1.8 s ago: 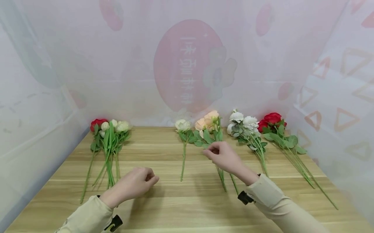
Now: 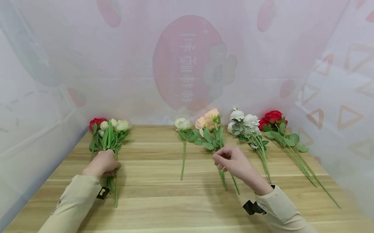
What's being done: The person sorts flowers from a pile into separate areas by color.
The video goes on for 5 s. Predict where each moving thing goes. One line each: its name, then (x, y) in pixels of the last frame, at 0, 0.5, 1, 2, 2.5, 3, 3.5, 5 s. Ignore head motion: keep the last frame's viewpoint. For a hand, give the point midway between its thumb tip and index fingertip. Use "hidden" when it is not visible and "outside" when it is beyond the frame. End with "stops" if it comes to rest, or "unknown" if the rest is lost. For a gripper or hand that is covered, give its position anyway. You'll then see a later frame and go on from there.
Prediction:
long-stemmed cream rose: (117, 156) (119, 156) (128, 152) (166, 151) (184, 161) (179, 157) (176, 154) (178, 157)
left hand: (112, 169) (114, 166) (122, 160) (165, 166) (182, 180) (163, 171) (154, 174) (144, 173)
right hand: (208, 158) (207, 159) (206, 160) (194, 167) (178, 165) (172, 153) (171, 151) (183, 155)

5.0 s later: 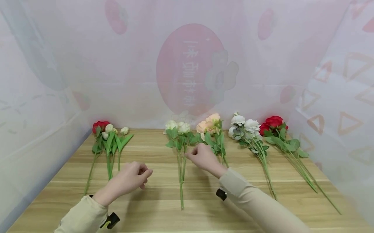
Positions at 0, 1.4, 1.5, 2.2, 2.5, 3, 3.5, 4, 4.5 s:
white tulip with curved stem: (120, 154) hidden hidden (132, 153) (140, 140) (165, 141) (181, 152) (178, 155) (159, 154)
right hand: (185, 158) (217, 158) (217, 158) (217, 160) (216, 161) (202, 167) (181, 168) (171, 168) (155, 162)

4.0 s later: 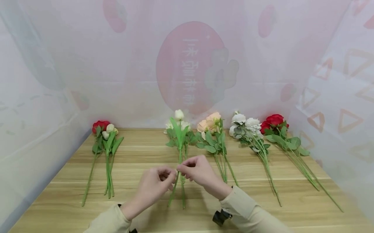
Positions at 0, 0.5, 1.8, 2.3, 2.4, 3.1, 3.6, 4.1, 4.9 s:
white tulip with curved stem: (180, 155) (161, 154) (154, 152) (159, 152) stops
white tulip: (108, 157) (108, 157) (108, 157) (108, 157) (108, 157) (108, 157) (108, 157) (108, 156) (118, 134)
left hand: (170, 174) (140, 164) (139, 172) (135, 169) (135, 168) (115, 164) (103, 164) (102, 167) (116, 148)
right hand: (173, 168) (156, 162) (154, 157) (161, 155) (164, 156) (195, 161) stops

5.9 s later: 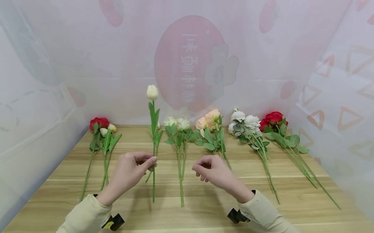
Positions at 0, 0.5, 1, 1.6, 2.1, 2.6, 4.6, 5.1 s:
white tulip: (154, 142) (166, 151) (169, 154) (159, 145) (152, 151) stops
left hand: (152, 159) (166, 168) (168, 170) (132, 157) (127, 161) (125, 165) (100, 167) (101, 167)
right hand: (188, 169) (171, 187) (166, 192) (159, 170) (156, 166) (152, 168) (192, 168) (191, 168)

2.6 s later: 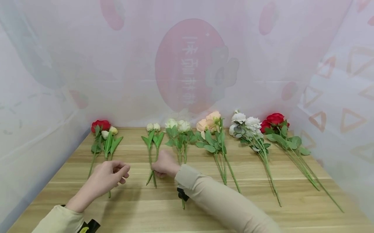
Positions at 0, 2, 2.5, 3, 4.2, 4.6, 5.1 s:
white tulip: (106, 159) (107, 160) (109, 158) (115, 154) (171, 151) (179, 161) (185, 165)
left hand: (126, 167) (101, 169) (102, 169) (106, 164) (166, 168) (174, 177) (179, 183)
right hand: (153, 170) (192, 170) (191, 171) (191, 171) (185, 174) (181, 176) (176, 175)

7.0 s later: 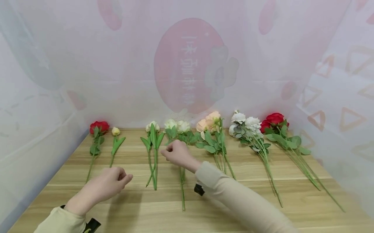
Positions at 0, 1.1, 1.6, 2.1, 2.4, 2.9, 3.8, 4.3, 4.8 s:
pale yellow tulip: (112, 159) (112, 159) (119, 158) (126, 157) (130, 156) (159, 148) (185, 162) (176, 156) (157, 151)
left hand: (125, 181) (107, 165) unknown
right hand: (160, 155) (194, 161) (194, 161) (192, 162) (191, 164) (183, 167) (176, 172) (168, 165) (156, 157)

